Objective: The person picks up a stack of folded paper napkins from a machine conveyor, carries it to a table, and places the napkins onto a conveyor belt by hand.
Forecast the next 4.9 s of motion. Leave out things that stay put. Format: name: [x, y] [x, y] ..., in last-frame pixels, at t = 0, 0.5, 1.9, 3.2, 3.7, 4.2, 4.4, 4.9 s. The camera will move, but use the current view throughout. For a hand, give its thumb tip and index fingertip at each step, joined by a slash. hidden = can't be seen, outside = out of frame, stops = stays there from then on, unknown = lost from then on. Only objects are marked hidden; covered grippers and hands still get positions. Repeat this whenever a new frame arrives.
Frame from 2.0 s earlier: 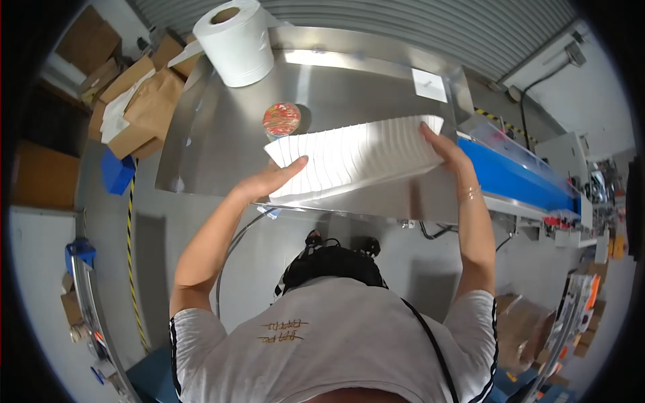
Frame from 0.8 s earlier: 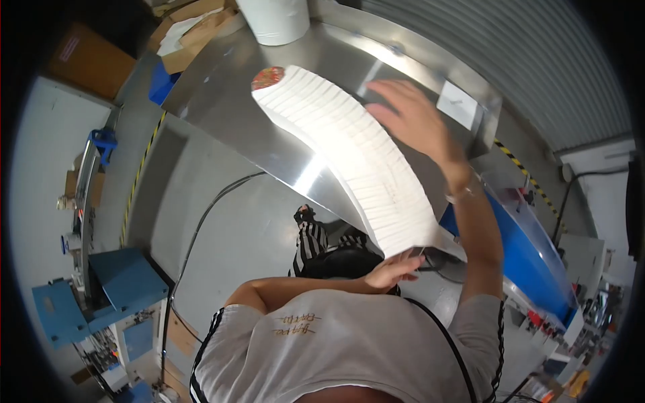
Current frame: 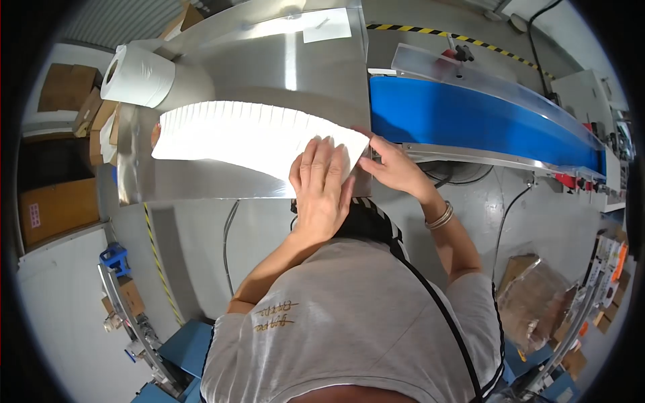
stack of white folded napkins: [257, 138] [255, 137] [245, 133] [234, 130] [229, 132] [225, 133] [232, 133] [219, 132]
white napkin bundle: hidden [362, 155] [545, 133] [545, 133] hidden hidden hidden hidden
white napkin bundle: hidden hidden [406, 118] [589, 154] [589, 154] [589, 154] [589, 154] hidden
white napkin bundle: hidden hidden hidden [333, 140] [446, 107] [507, 122] stops
white napkin bundle: hidden hidden hidden hidden hidden [349, 128] [410, 106] [593, 148]
left hand: [346, 180]/[342, 147] [337, 177]/[348, 158] [318, 160]/[319, 140] [313, 155]/[319, 137] [298, 151]/[301, 133] [286, 145]/[284, 125] [286, 147]/[287, 127] [289, 149]/[296, 133]
right hand: [362, 160]/[355, 129] [371, 161]/[368, 133] [418, 99]/[424, 101] [345, 149]/[337, 121] [450, 98]/[467, 89] [374, 103]/[377, 103] [424, 90]/[434, 94] [323, 142]/[313, 114]

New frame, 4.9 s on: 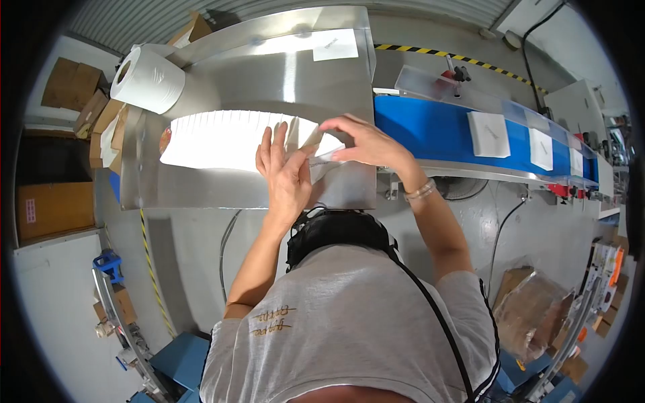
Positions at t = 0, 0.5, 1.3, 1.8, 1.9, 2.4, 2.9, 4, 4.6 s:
stack of white folded napkins: [237, 140] [236, 141] [240, 140] [230, 138] [226, 137] [226, 139] [223, 138] [217, 137] [212, 138]
white napkin bundle: [326, 149] [424, 126] [544, 140] [544, 140] [544, 140] [544, 140] [544, 140] hidden hidden
white napkin bundle: hidden hidden [405, 124] [478, 129] [478, 129] [478, 129] [478, 129] [478, 129] hidden
white napkin bundle: hidden hidden hidden [305, 142] [304, 145] [416, 124] [489, 133] stops
white napkin bundle: hidden hidden hidden hidden hidden hidden [292, 138] [509, 135] [509, 135]
white napkin bundle: hidden hidden hidden hidden hidden hidden hidden [307, 136] [578, 162]
left hand: [303, 161]/[311, 145] [289, 156]/[292, 137] [281, 151]/[280, 132] [282, 152]/[286, 138] [282, 153]/[286, 139] [273, 148]/[272, 132] [279, 148]/[278, 132] [259, 143]/[258, 127] [259, 143]/[263, 131]
right hand: [334, 155]/[326, 129] [435, 113]/[454, 111] [416, 105]/[425, 111] [334, 141]/[330, 115] [316, 151]/[306, 126] [430, 111]/[443, 113] [309, 144]/[304, 123] [340, 123]/[345, 122] [291, 145]/[281, 118]

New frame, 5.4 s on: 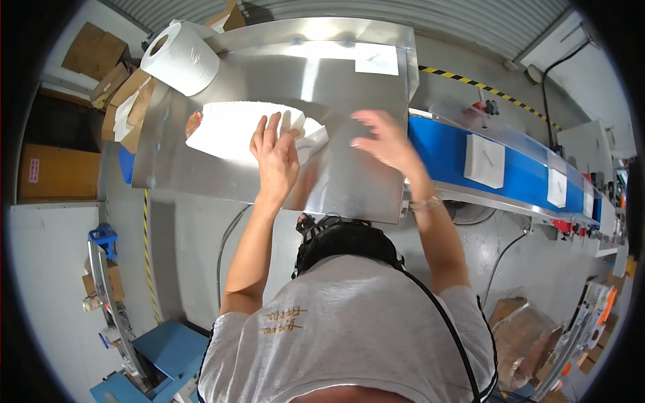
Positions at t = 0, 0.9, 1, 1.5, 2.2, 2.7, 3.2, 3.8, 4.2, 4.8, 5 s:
stack of white folded napkins: [252, 131] [246, 130] [242, 130] [239, 130] [229, 129] [231, 129] [231, 128] [232, 129] [226, 128] stops
white napkin bundle: hidden [302, 137] [302, 137] [395, 140] [581, 194] stops
white napkin bundle: hidden hidden hidden hidden [267, 132] [267, 133] [287, 136] [461, 153] [481, 158] stops
white napkin bundle: hidden hidden hidden hidden hidden hidden hidden hidden [197, 126] [399, 133] [506, 143]
left hand: [289, 144]/[297, 133] [277, 142]/[285, 130] [277, 142]/[287, 132] [264, 139]/[266, 122] [265, 141]/[271, 130] [265, 141]/[272, 125] [264, 134]/[264, 119] [257, 136]/[263, 119] [261, 133]/[259, 114] [249, 135]/[255, 120] [251, 136]/[259, 122]
right hand: [355, 141]/[356, 117] [399, 134]/[410, 117] [325, 149]/[321, 120] [412, 131]/[416, 136] [295, 142]/[291, 117] [298, 143]/[296, 117] [316, 130]/[319, 124] [443, 129]/[458, 121] [288, 137]/[288, 113] [400, 121]/[417, 107] [285, 136]/[281, 113]

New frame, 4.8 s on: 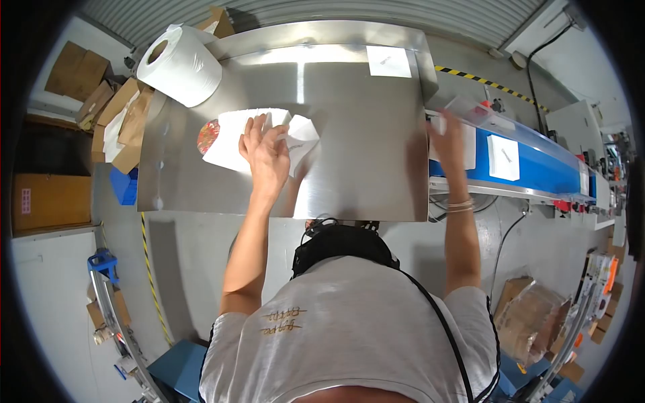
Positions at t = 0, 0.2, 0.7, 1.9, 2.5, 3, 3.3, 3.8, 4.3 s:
stack of white folded napkins: [254, 140] [250, 138] [251, 139] [246, 138] [246, 139] [240, 140] [232, 136] [242, 138] [235, 137]
white napkin bundle: [456, 144] [564, 170] [564, 170] [564, 170] [564, 170] [564, 170] [564, 170] hidden hidden
white napkin bundle: [302, 136] [305, 141] [429, 140] [553, 165] stops
white napkin bundle: hidden hidden hidden [464, 143] [515, 156] stops
white napkin bundle: hidden hidden hidden hidden [304, 137] [445, 137] [592, 184] stops
white napkin bundle: hidden hidden hidden hidden hidden hidden [224, 139] [345, 136] [581, 172]
left hand: [278, 145]/[286, 129] [281, 146]/[290, 131] [267, 144]/[269, 127] [255, 142]/[260, 128] [249, 139]/[246, 122] [247, 141]/[251, 128] [252, 142]/[256, 130] [239, 143]/[238, 127] [239, 143]/[242, 129]
right hand: [424, 124]/[439, 110] [317, 144]/[310, 121] [440, 135]/[447, 135] [437, 122]/[453, 108] [326, 130]/[326, 120] [429, 113]/[443, 105] [280, 141]/[274, 121] [384, 128]/[391, 126] [362, 120]/[366, 99]

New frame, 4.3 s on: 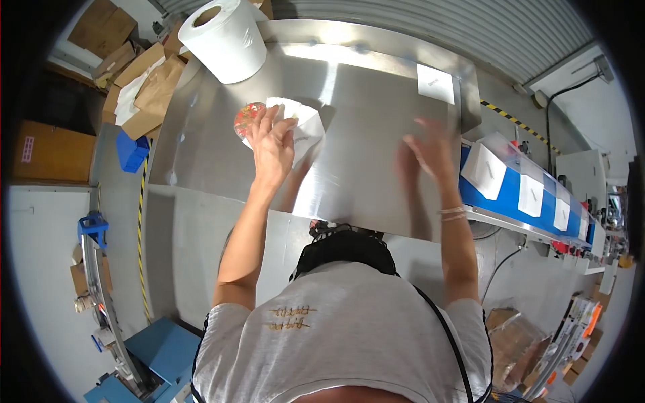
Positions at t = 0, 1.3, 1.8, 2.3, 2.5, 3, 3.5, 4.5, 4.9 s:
stack of white folded napkins: [284, 127] [431, 189] [431, 187] [428, 182] [430, 187] [463, 202] [509, 184] hidden hidden
white napkin bundle: hidden [499, 183] [539, 202] [539, 202] [539, 202] [539, 202] [539, 202] hidden hidden
white napkin bundle: hidden hidden hidden [476, 199] [496, 182] [551, 209] [551, 209] hidden hidden
left hand: [287, 133]/[294, 120] [419, 190]/[422, 172] [419, 196]/[430, 184] [421, 189]/[417, 167] [422, 188]/[421, 172] [457, 201]/[459, 190] [450, 204]/[448, 192] [418, 270]/[418, 268] outside
right hand: [410, 138]/[419, 119] [508, 180]/[521, 178] [454, 200]/[459, 180] [469, 189]/[469, 188] [504, 176]/[505, 177] [463, 210]/[471, 183] [523, 186]/[528, 186] [356, 298]/[356, 297] [358, 324]/[357, 322]

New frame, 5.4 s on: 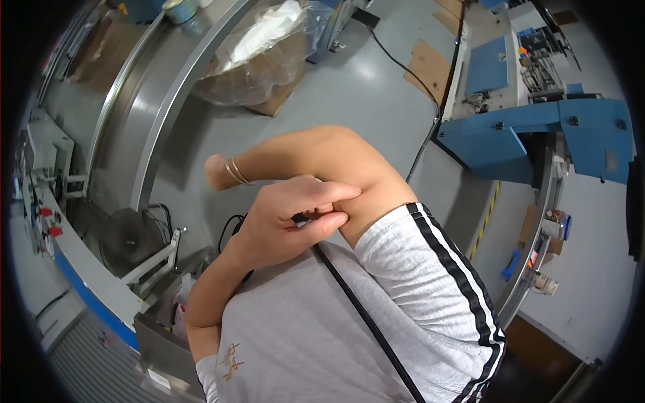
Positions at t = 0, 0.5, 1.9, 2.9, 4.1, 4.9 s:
left hand: [335, 220]/[354, 192] [367, 136]/[379, 116] outside outside outside/[312, 3] [304, 18]/[305, 17]
right hand: [220, 189]/[220, 190] [228, 152]/[227, 153] [190, 48]/[186, 49] [191, 25]/[192, 26] stops

